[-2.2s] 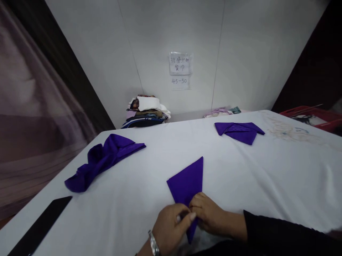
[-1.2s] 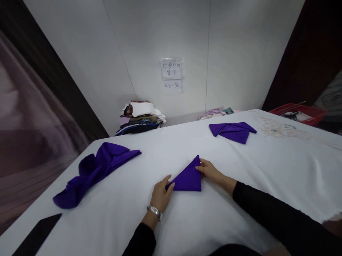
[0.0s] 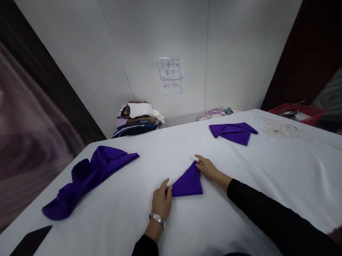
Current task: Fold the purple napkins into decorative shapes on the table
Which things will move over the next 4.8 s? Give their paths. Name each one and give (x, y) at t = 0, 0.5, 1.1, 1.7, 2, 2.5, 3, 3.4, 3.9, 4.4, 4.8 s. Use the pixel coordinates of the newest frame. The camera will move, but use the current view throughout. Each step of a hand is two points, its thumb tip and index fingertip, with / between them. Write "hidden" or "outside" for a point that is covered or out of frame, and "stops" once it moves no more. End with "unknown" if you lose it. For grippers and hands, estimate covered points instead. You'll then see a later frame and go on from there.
left hand: (171, 187)/(170, 179) (170, 187)/(169, 178) (170, 189)/(169, 179) (165, 195)/(166, 182) (162, 196)/(163, 184) (187, 182)/(183, 170) (197, 189)/(189, 173) (198, 189)/(192, 172) (196, 193)/(185, 176) (177, 212)/(166, 195) (183, 200)/(186, 182)
right hand: (198, 165)/(194, 156) (196, 163)/(192, 153) (196, 163)/(191, 154) (196, 162)/(192, 160) (196, 162)/(192, 162) (196, 162)/(193, 163) (195, 159)/(193, 157) (179, 183)/(176, 171) (186, 171)/(186, 160) unknown

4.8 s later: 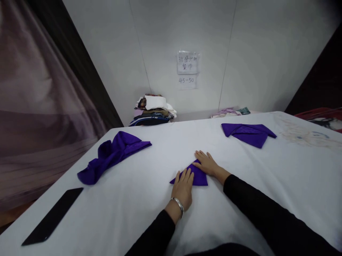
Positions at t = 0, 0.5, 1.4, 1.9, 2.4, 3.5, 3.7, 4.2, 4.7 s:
purple folded napkin: (195, 176) (195, 172) (187, 166) (189, 167) (187, 167) (185, 168) (185, 167) (189, 166) (188, 165)
left hand: (188, 188)/(192, 173) (184, 180)/(190, 171) (174, 169)/(173, 162) (193, 173)/(191, 162) (191, 174)/(190, 161) (168, 176)/(169, 175) (165, 177)/(167, 176) (189, 167)/(189, 159) (196, 168)/(191, 157)
right hand: (193, 163)/(194, 154) (197, 163)/(195, 155) (203, 169)/(208, 172) (207, 165)/(210, 166) (186, 174)/(185, 159) (197, 179)/(195, 162) (197, 179)/(195, 162) (195, 178)/(194, 160) (206, 182)/(203, 162)

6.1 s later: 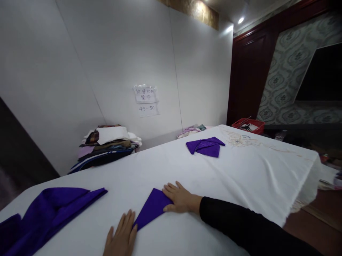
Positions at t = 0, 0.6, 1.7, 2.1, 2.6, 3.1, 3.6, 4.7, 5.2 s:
purple folded napkin: (153, 206) (158, 204) (160, 203) (148, 216) (155, 205) (156, 206) (160, 202) (179, 200) (204, 149)
left hand: (133, 230)/(133, 213) (159, 207)/(153, 194) (162, 208)/(158, 194) (159, 211)/(158, 195) (140, 219)/(138, 206) unknown
right hand: (164, 212)/(162, 189) (165, 213)/(163, 190) (161, 211)/(160, 190) (149, 216)/(148, 195) (163, 216)/(160, 192) (174, 216)/(170, 191) (174, 217)/(170, 191) (180, 200)/(176, 197) (209, 156)/(204, 151)

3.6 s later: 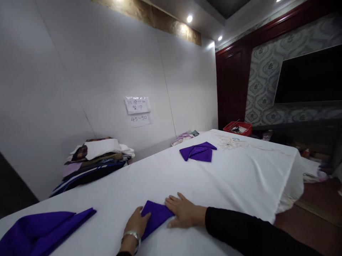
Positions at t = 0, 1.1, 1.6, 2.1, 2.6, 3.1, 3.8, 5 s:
purple folded napkin: (154, 215) (173, 210) (196, 155) (194, 168) stops
left hand: (147, 211)/(144, 207) (163, 205)/(164, 203) (169, 220)/(171, 215) stops
right hand: (168, 229)/(164, 202) (174, 210)/(170, 207) (201, 162)/(196, 156) (198, 171)/(193, 169) stops

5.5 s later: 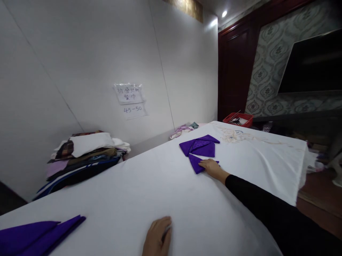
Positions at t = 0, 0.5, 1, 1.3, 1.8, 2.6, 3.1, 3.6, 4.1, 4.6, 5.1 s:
right hand: (204, 166)/(198, 166) (203, 166)/(196, 164) (206, 170)/(198, 165) (204, 169)/(198, 167) (205, 168)/(200, 168) (209, 164)/(203, 163) (208, 165)/(203, 163) (201, 173)/(196, 167) (212, 166)/(210, 160) (213, 167)/(211, 160) (210, 167)/(208, 159)

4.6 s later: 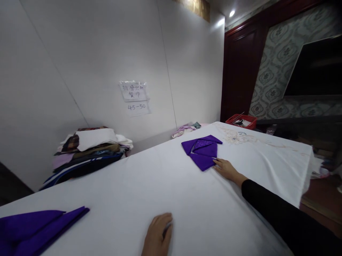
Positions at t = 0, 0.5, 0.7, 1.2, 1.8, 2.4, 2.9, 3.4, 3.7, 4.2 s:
right hand: (215, 167)/(213, 160) (212, 167)/(210, 159) (201, 162)/(199, 155) (193, 163)/(193, 158) (190, 163)/(189, 158) (193, 163)/(193, 159) (194, 162)/(194, 159) (193, 162)/(194, 156) (203, 169)/(204, 161) (209, 170)/(207, 161)

